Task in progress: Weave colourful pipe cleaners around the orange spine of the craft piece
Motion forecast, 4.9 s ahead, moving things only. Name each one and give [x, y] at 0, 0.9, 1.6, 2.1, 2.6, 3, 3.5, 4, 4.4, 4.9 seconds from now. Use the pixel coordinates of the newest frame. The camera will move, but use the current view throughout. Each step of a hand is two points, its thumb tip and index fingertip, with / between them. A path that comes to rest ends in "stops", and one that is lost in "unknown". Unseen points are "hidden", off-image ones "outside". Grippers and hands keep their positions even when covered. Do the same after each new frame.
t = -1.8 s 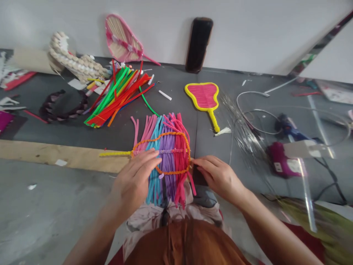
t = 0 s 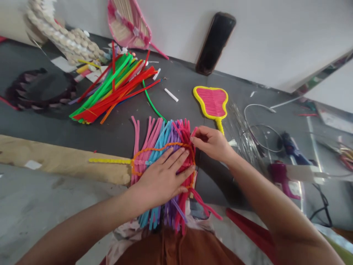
multicoloured pipe cleaner fan with orange frame and yellow handle: [165, 163] [166, 165] [166, 164] [167, 164] [168, 166] [166, 171] stops
left hand: [189, 189]/[194, 167] [189, 189]/[194, 162] [191, 187]/[194, 164] [191, 186]/[195, 163] [194, 196]/[196, 164] [192, 188]/[191, 166] [168, 200]/[161, 165] [169, 202]/[161, 165] [168, 198]/[160, 164] [169, 198]/[160, 163]
right hand: [192, 139]/[194, 142] [187, 144]/[192, 145] [189, 138]/[192, 137] [187, 138]/[190, 138] [189, 129]/[183, 121] [173, 138]/[163, 134] [157, 142]/[146, 143] [148, 139]/[146, 143] [152, 140]/[154, 145] [162, 158]/[160, 157]

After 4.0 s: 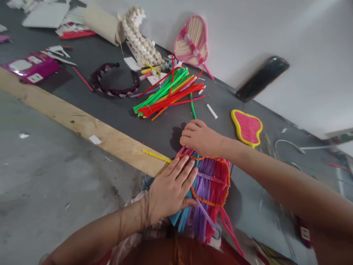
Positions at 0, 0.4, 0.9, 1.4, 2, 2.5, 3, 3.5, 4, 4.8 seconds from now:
multicoloured pipe cleaner fan with orange frame and yellow handle: [200, 175] [200, 175] [199, 175] [200, 174] [203, 174] [201, 174] [202, 174] [198, 173] [196, 169] [231, 177]
left hand: [200, 207]/[196, 169] [200, 203]/[196, 168] [199, 203]/[194, 168] [199, 200]/[195, 167] [197, 199]/[195, 165] [199, 199]/[198, 167] [199, 199]/[198, 167] [202, 183]/[200, 162] [180, 151]/[181, 137] [203, 183]/[186, 164]
right hand: [188, 142]/[184, 145] [194, 144]/[192, 149] [202, 163]/[197, 162] [204, 167]/[196, 159] [207, 156]/[198, 152] [189, 153]/[198, 150] [210, 138]/[199, 133] [205, 185]/[209, 161] [256, 194]/[256, 177] [286, 183]/[253, 178]

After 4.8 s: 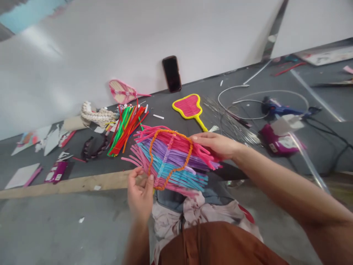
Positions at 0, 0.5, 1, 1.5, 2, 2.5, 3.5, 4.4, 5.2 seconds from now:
multicoloured pipe cleaner fan with orange frame and yellow handle: [166, 158] [173, 162] [175, 157] [176, 154] [177, 155] [178, 158] [173, 162] [176, 157] [178, 158]
left hand: [152, 173]/[143, 169] [152, 165]/[147, 149] [170, 140]/[177, 138] [173, 136]/[179, 137] [176, 137]/[178, 136] [175, 138]/[179, 139] [175, 137]/[177, 139] [174, 138]/[177, 137] [174, 142]/[178, 139]
right hand: [190, 138]/[184, 147] [181, 138]/[177, 144] [182, 103]/[180, 104] [180, 125]/[180, 127] [178, 120]/[180, 124] [174, 136]/[182, 134] [166, 150]/[172, 155] [180, 121]/[181, 123] [182, 145]/[174, 146]

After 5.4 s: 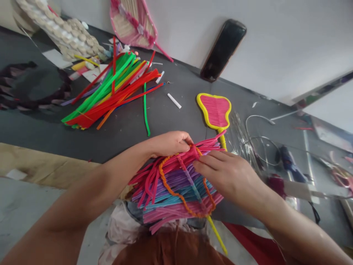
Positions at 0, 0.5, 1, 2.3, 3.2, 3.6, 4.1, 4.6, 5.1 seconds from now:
multicoloured pipe cleaner fan with orange frame and yellow handle: [189, 179] [188, 180] [188, 180] [189, 181] [193, 184] [195, 195] [198, 189] [201, 183] [196, 188]
left hand: [188, 151]/[193, 149] [188, 151]/[194, 149] [191, 153]/[195, 150] [193, 157]/[195, 153] [195, 163]/[200, 150] [199, 173]/[203, 160] [195, 170]/[201, 150] [190, 159]/[191, 156] [190, 159]/[190, 156]
right hand: [203, 169]/[196, 169] [194, 174]/[186, 168] [211, 157]/[198, 154] [200, 150]/[197, 143] [237, 130]/[228, 128] [209, 164]/[211, 171] [207, 159]/[207, 162] [244, 127]/[232, 121] [194, 155]/[190, 155]

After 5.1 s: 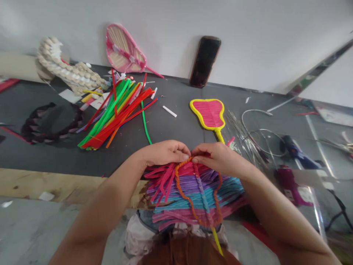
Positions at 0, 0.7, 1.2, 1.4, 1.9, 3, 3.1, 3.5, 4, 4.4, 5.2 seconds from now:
left hand: [190, 161]/[191, 159] [185, 164]/[185, 158] [184, 161]/[186, 157] [186, 161]/[187, 160] [183, 154]/[192, 148] [186, 157]/[186, 157] [185, 160]/[185, 157] [184, 163]/[187, 156] [186, 157]/[192, 151] [190, 161]/[188, 148] [187, 162]/[192, 158]
right hand: [194, 158]/[191, 158] [196, 155]/[190, 154] [195, 154]/[190, 153] [195, 154]/[190, 153] [195, 152]/[191, 151] [194, 154]/[192, 152] [194, 154]/[192, 152] [195, 154]/[192, 152] [194, 153]/[193, 151] [195, 153]/[191, 150] [241, 133]/[235, 128]

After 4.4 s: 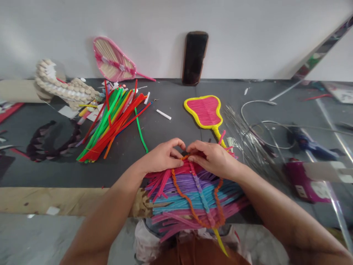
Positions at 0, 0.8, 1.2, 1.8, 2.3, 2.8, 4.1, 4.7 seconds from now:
multicoloured pipe cleaner fan with orange frame and yellow handle: [199, 188] [194, 187] [195, 184] [190, 199] [202, 177] [201, 166] [182, 195] [184, 205]
left hand: [186, 165]/[184, 152] [183, 167]/[188, 162] [181, 163]/[185, 157] [177, 165]/[186, 162] [197, 150]/[201, 146] [183, 129]/[188, 121] [206, 189]/[187, 156] [201, 191]/[185, 157]
right hand: [191, 156]/[187, 154] [233, 134]/[227, 128] [236, 158]/[233, 152] [229, 166]/[205, 167] [245, 172]/[229, 158] [228, 247]/[208, 203] [213, 184]/[202, 174] [222, 223]/[205, 205]

